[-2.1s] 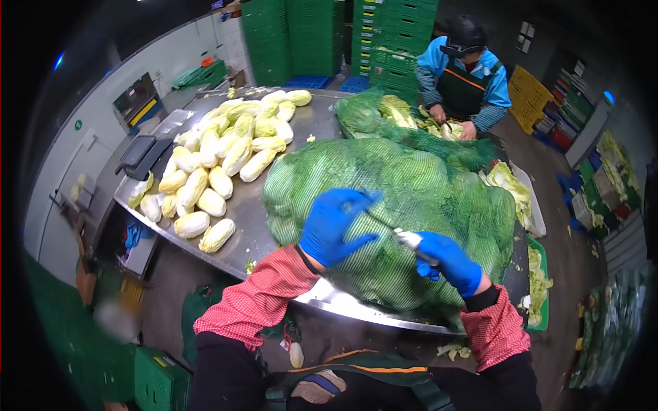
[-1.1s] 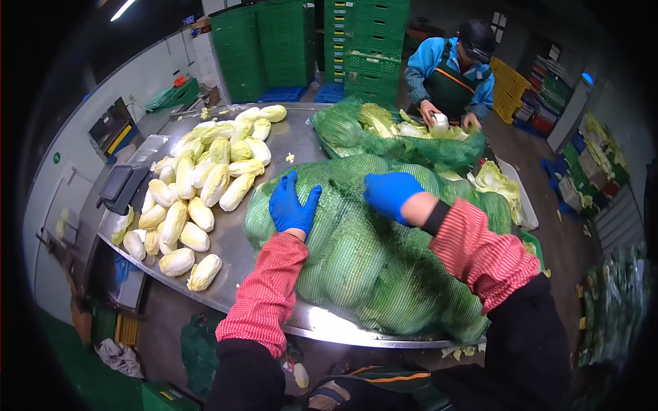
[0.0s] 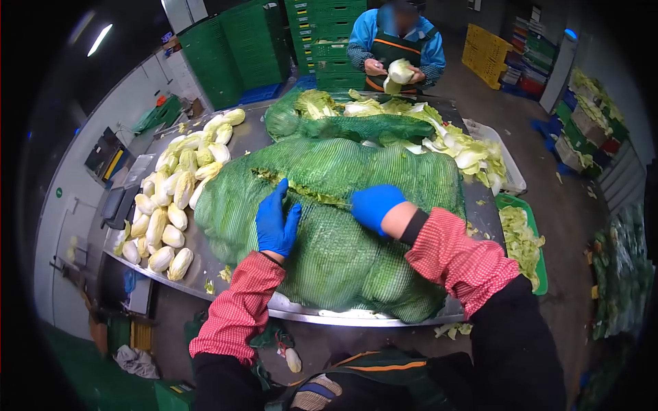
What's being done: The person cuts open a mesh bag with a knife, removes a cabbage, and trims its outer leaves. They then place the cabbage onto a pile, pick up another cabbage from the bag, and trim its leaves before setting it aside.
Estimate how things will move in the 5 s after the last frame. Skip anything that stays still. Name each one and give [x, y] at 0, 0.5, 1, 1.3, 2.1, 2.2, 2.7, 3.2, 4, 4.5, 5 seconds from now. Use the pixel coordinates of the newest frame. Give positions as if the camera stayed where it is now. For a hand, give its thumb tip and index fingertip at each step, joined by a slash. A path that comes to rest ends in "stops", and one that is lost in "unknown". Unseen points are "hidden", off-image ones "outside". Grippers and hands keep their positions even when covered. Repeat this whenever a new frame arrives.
curved knife: [344, 204] [465, 223] [481, 261] [474, 257] [472, 280] [451, 297] hidden hidden hidden hidden [428, 287]
green mesh bag of cabbages: [334, 221] [333, 219] [338, 223] [337, 224] [334, 221] [335, 223] [337, 217] [335, 218] [332, 203] [329, 199] [326, 193]
left hand: [298, 207]/[284, 183] [391, 236]/[369, 219] [402, 314]/[378, 311] [401, 310]/[381, 304] [383, 328]/[364, 324] [386, 328]/[365, 326] [361, 348]/[344, 350] [277, 310]/[268, 302] [351, 273]/[329, 239] [364, 257]/[343, 222] [328, 333]/[323, 318]
right hand: [365, 211]/[368, 212] [476, 233]/[480, 231] [487, 272]/[491, 271] [482, 269]/[486, 267] [475, 294]/[481, 290] [459, 315]/[462, 305] [387, 338]/[395, 333] [429, 350]/[426, 352] [452, 228]/[455, 225] [451, 227]/[456, 220] [422, 301]/[421, 302]

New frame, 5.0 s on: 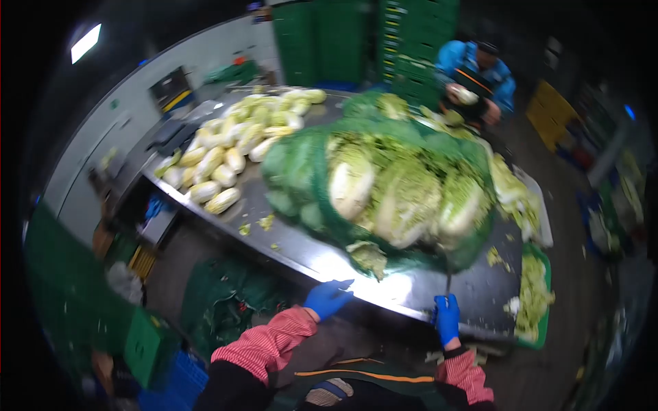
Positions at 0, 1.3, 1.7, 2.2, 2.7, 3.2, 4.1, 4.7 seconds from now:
curved knife: [448, 288] [504, 259] [501, 277] [497, 297] [523, 290] [513, 293] [523, 271] [524, 268]
napa cabbage: [462, 209] [463, 264] [418, 291] [464, 295] [476, 302] [499, 283] [493, 286] [499, 294]
left hand: [351, 295]/[351, 281] [468, 286]/[484, 252] [405, 294]/[382, 288] [473, 299]/[445, 272] [494, 295]/[458, 271] [505, 299]/[505, 256] [500, 281]/[495, 258] [511, 275]/[513, 262]
right hand: [439, 299]/[438, 300] [500, 269]/[496, 269] [453, 286]/[453, 277] [492, 308]/[489, 304] [519, 298]/[514, 296] [512, 305]/[510, 302] [522, 280]/[517, 283] [518, 275]/[520, 272]

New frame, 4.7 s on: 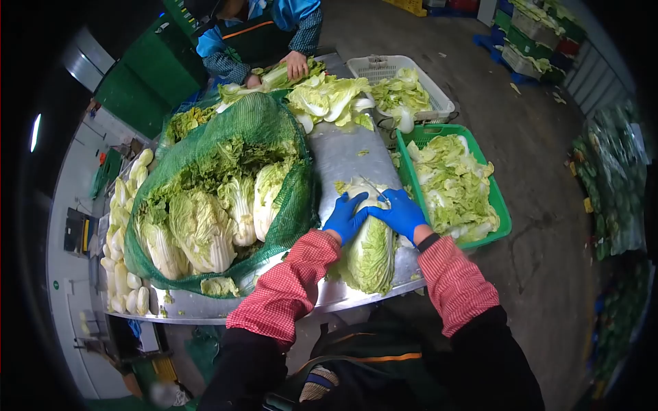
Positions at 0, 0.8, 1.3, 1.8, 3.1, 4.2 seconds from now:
curved knife: [380, 194] [368, 217] [368, 207] [347, 211] [340, 204] [369, 202]
napa cabbage: [368, 241] [349, 244] [335, 246] [313, 255] [314, 244] [339, 239]
left hand: [366, 213]/[364, 193] [339, 228]/[323, 219] [316, 227]/[332, 220] [301, 244]/[285, 215] [278, 220]/[316, 212] [280, 227]/[286, 207]
right hand: [372, 211]/[382, 199] [361, 239]/[369, 221] [360, 233]/[371, 208] [339, 237]/[336, 213] [336, 232]/[337, 210] [368, 222]/[362, 199]

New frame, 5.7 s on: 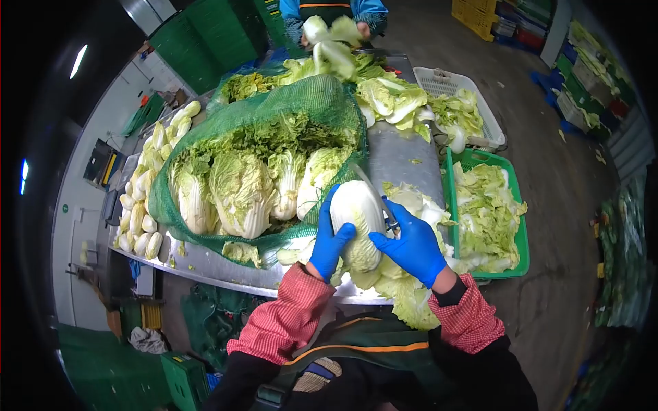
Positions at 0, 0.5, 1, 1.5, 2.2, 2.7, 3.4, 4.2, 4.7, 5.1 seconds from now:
curved knife: [380, 203] [399, 209] [372, 199] [302, 215] [295, 199] [349, 194] [361, 227] [413, 230] [406, 209] [363, 214]
napa cabbage: [359, 226] [361, 229] [342, 226] [283, 252] [257, 245] [290, 231] [332, 254] [335, 252] [316, 241] [342, 247]
left hand: [352, 226]/[337, 191] [362, 228]/[339, 195] [306, 199]/[349, 190] [245, 233]/[278, 215] [238, 229]/[265, 221] [267, 198]/[309, 197] [337, 261]/[333, 227] [334, 269]/[332, 223] [286, 218]/[331, 213] [345, 245]/[329, 211]
right hand: [371, 238]/[386, 199] [390, 234]/[391, 210] [362, 225]/[365, 205] [294, 244]/[300, 223] [287, 233]/[297, 207] [323, 222]/[347, 198] [355, 251]/[360, 235] [411, 252]/[410, 242] [387, 234]/[398, 210] [350, 245]/[363, 216]

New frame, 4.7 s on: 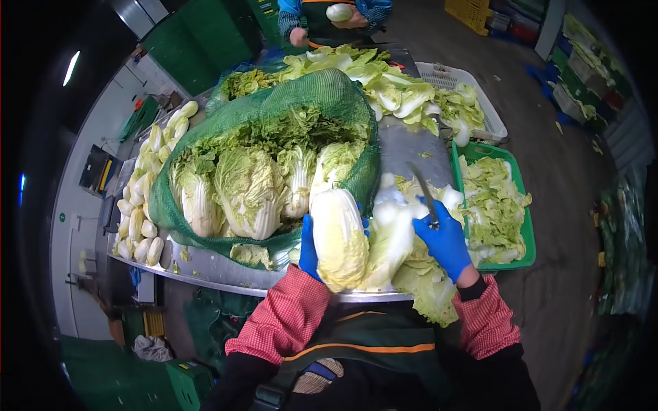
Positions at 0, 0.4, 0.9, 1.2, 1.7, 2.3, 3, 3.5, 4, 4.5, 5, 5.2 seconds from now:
curved knife: [429, 201] [387, 209] [382, 211] [400, 199] [387, 198] [424, 190] [386, 183] [379, 191] [372, 199] [358, 197] [342, 195] [331, 207]
napa cabbage: [338, 238] [365, 243] [364, 234] [359, 229] [359, 233] [348, 223] [361, 223] [354, 228] [352, 235] [323, 227] [318, 233] [314, 243]
left hand: [307, 216]/[352, 209] [370, 241]/[348, 207] [375, 239]/[349, 201] [359, 225]/[344, 201] [364, 233]/[347, 202] [347, 217]/[338, 196] [333, 193]/[352, 190] [313, 195]/[360, 193] [353, 230]/[344, 204] [294, 209]/[325, 198] [285, 216]/[303, 202] [304, 222]/[318, 208]
right hand: [411, 228]/[420, 203] [376, 240]/[385, 211] [383, 236]/[388, 204] [390, 228]/[390, 210] [383, 224]/[384, 198] [413, 216]/[410, 197] [371, 207]/[373, 192] [364, 222]/[369, 198] [374, 228]/[376, 195] [389, 228]/[410, 183] [321, 231]/[338, 206] [321, 241]/[330, 211]

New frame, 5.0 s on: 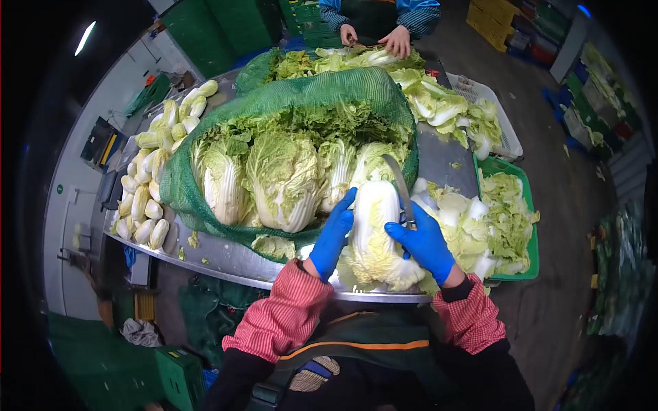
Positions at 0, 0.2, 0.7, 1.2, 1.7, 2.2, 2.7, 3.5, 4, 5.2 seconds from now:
curved knife: [404, 196] [388, 207] [445, 208] [387, 194] [309, 197] [325, 198] [355, 251] [466, 239] [458, 236] hidden
napa cabbage: [375, 231] [366, 241] [368, 235] [363, 203] [177, 199] [161, 213] hidden hidden hidden hidden
napa cabbage: [376, 166] [376, 166] [376, 166] [376, 166] [376, 166] [376, 166] [376, 166] [367, 166] [376, 189] [339, 219]
pile of trimmed cabbage leaves: [452, 231] [452, 231] [452, 231] [452, 231] [452, 231] [452, 231] [442, 246] [511, 222] stops
left hand: [348, 211]/[357, 199] [362, 219]/[368, 206] [345, 198]/[392, 209] [344, 198]/[364, 193] [159, 201]/[177, 187] [147, 214]/[156, 206] [262, 190]/[272, 177] [405, 156]/[393, 148] [389, 174]/[371, 163] [350, 255]/[318, 224]
right hand: [384, 230]/[393, 206] [377, 240]/[384, 210] [430, 231]/[430, 207] [373, 220]/[376, 199] [299, 210]/[299, 216] [310, 212]/[312, 206] [359, 264]/[364, 239] [465, 249]/[467, 236] [454, 247]/[452, 237] [363, 236]/[373, 205]

